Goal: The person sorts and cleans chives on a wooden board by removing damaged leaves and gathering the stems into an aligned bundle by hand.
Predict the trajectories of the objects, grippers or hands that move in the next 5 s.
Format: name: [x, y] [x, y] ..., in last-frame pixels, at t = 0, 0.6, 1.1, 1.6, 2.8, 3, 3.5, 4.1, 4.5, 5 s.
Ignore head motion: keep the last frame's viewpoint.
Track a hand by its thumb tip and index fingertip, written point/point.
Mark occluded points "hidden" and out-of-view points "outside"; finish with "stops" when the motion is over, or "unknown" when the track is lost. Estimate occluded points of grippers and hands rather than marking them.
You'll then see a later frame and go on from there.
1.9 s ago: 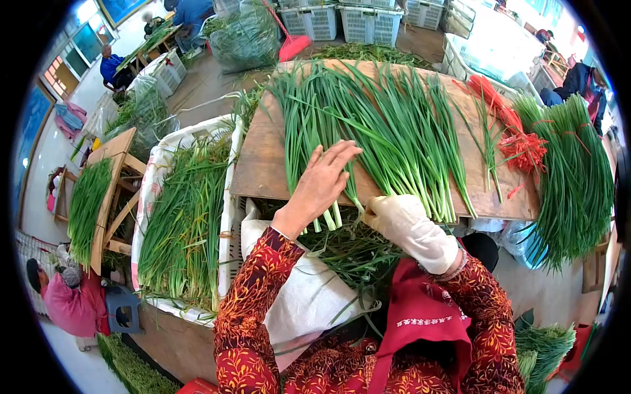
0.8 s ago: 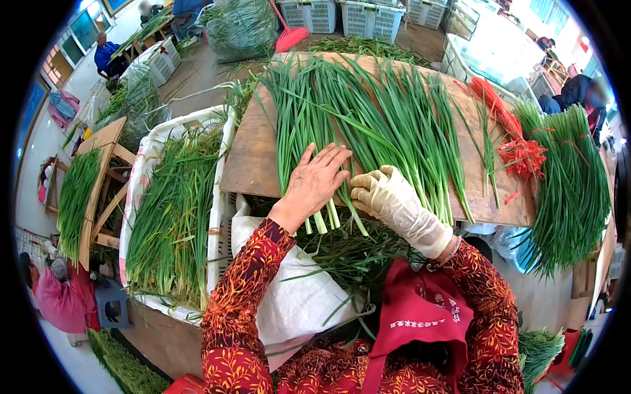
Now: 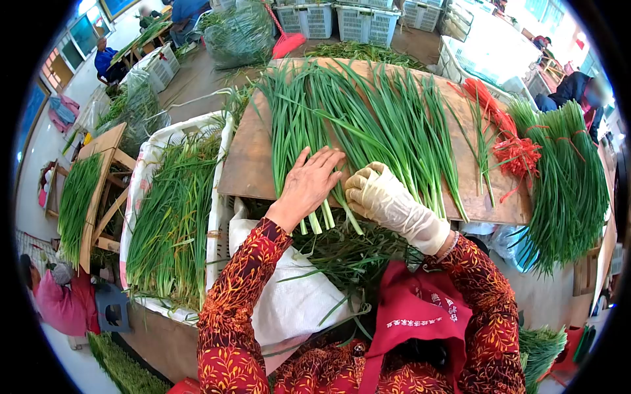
left hand: [339, 174]/[340, 154] [336, 173]/[341, 157] [334, 172]/[341, 157] [334, 172]/[341, 156] [302, 175]/[317, 151] [295, 180]/[315, 161] [326, 176]/[333, 156] [313, 166]/[331, 153] [312, 167]/[331, 152] [301, 156]/[320, 138]
right hand: [353, 206]/[351, 199] [339, 212]/[342, 196] [342, 202]/[346, 193] [375, 310]/[369, 304] [333, 198]/[321, 185] [356, 188]/[347, 182] [356, 215]/[358, 208] [334, 191]/[336, 177] [335, 183]/[334, 180] [337, 182]/[336, 179]

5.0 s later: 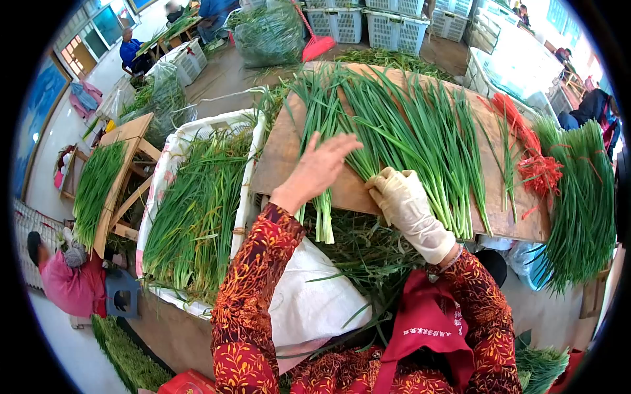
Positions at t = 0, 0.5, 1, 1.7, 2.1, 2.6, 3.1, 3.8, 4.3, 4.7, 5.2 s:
single chive leaf: hidden hidden hidden hidden hidden hidden hidden [299, 212] [305, 205] [376, 295] hidden
left hand: [339, 161]/[358, 144] [305, 178]/[320, 157] [341, 169]/[347, 144] [352, 166]/[358, 137] [349, 165]/[355, 135] [357, 167]/[354, 138] [350, 171]/[355, 142] [330, 182]/[352, 167] [328, 177]/[347, 161] [316, 174]/[329, 153] [325, 176]/[334, 158]
right hand: [373, 189]/[372, 186] [360, 209]/[352, 204] [345, 197]/[355, 185] [361, 172]/[369, 173] [362, 173]/[368, 172] [371, 174]/[370, 169] [368, 314]/[363, 307] [359, 199]/[366, 190] [365, 212]/[369, 200] [424, 311]/[416, 303] [331, 220]/[343, 204]

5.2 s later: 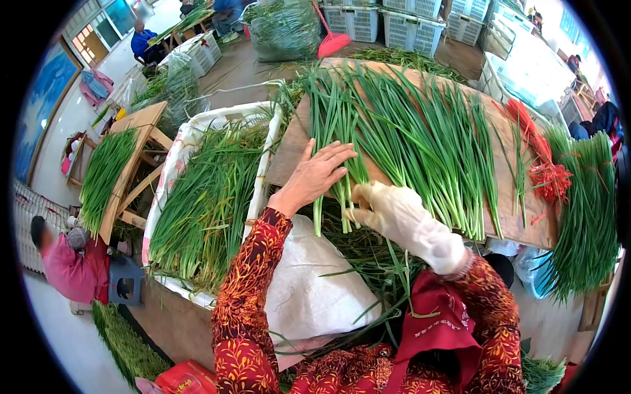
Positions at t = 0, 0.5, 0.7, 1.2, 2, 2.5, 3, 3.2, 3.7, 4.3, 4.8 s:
right hand: [351, 214]/[362, 199] [348, 200]/[346, 182] [349, 201]/[348, 186] [348, 200]/[346, 189] [373, 199]/[370, 194] [368, 205]/[369, 196] [405, 255]/[401, 250] [435, 256]/[425, 262] [354, 201]/[355, 189] [368, 205]/[376, 199] [352, 207]/[353, 198]

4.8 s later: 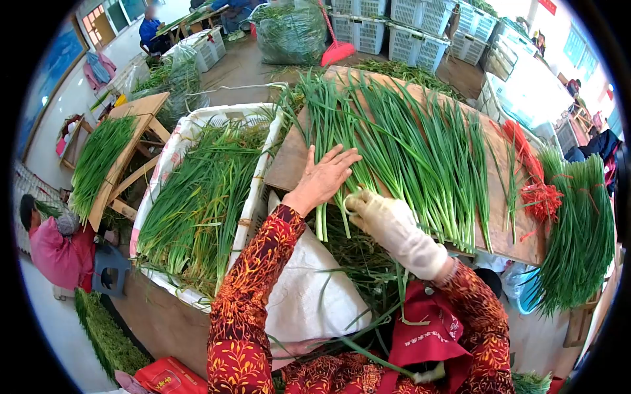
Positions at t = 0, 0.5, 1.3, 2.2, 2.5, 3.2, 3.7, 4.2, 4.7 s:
bunch of green chives: [331, 136] [331, 136] [331, 136] [331, 136] [331, 136] [332, 153] [336, 159] stops
single chive leaf: hidden hidden hidden hidden hidden hidden hidden [295, 206] [284, 225]
right hand: [350, 213]/[351, 204] [347, 206]/[344, 199] [345, 203]/[349, 203] [341, 244]/[352, 243] [409, 297]/[420, 289] [350, 225]/[352, 213] [332, 204]/[342, 214] [340, 203]/[345, 210] [337, 211]/[341, 219]

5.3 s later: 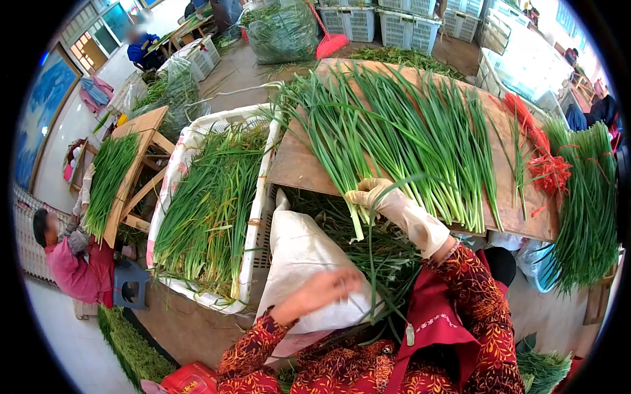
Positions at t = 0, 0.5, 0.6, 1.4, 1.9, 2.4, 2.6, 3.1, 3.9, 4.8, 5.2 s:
bunch of green chives: [337, 153] [331, 151] [332, 153] [311, 161] [318, 164] [317, 167] [291, 156] [309, 174] [320, 169] [333, 166] [328, 166]
single chive leaf: [372, 236] [376, 223] [376, 223] [376, 223] [376, 223] [352, 239] [348, 301] [317, 317] stops
left hand: [361, 287]/[358, 281] [348, 210]/[351, 207] [352, 213]/[354, 210] [329, 206]/[343, 209] [333, 211]/[345, 210] [339, 208]/[347, 201] [309, 189]/[312, 188] [354, 207]/[359, 209] [363, 213]/[365, 213] [366, 214]/[373, 210] [357, 216]/[362, 213]
right hand: [343, 194]/[350, 198] [354, 198]/[356, 200] [349, 199]/[354, 203] [374, 194]/[374, 191] [388, 185]/[387, 188] [350, 258]/[352, 251] [365, 320]/[368, 300] [370, 210]/[379, 204] [358, 203]/[365, 192] [395, 227]/[407, 224] [384, 237]/[389, 216]

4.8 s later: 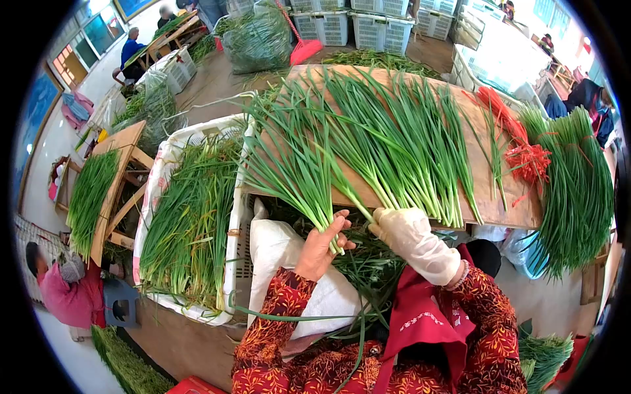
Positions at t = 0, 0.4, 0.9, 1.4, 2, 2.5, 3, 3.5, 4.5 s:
bunch of green chives: [304, 172] [299, 173] [312, 164] [335, 168] [327, 185] [324, 184] [322, 184] [326, 193] [313, 172]
left hand: [339, 217]/[347, 213] [330, 220]/[336, 217] [361, 217]/[363, 214] [379, 212]/[383, 212] [365, 234]/[367, 232] [361, 232]/[362, 232] [362, 234]/[363, 232] [369, 249]/[371, 245] [353, 213]/[354, 206]
right hand: [370, 228]/[383, 224] [359, 239]/[363, 218] [413, 225]/[419, 217] [388, 223]/[398, 213] [390, 228]/[391, 229] [377, 230]/[375, 229] [374, 239]/[378, 230] [373, 231]/[367, 228] [382, 264]/[386, 275]

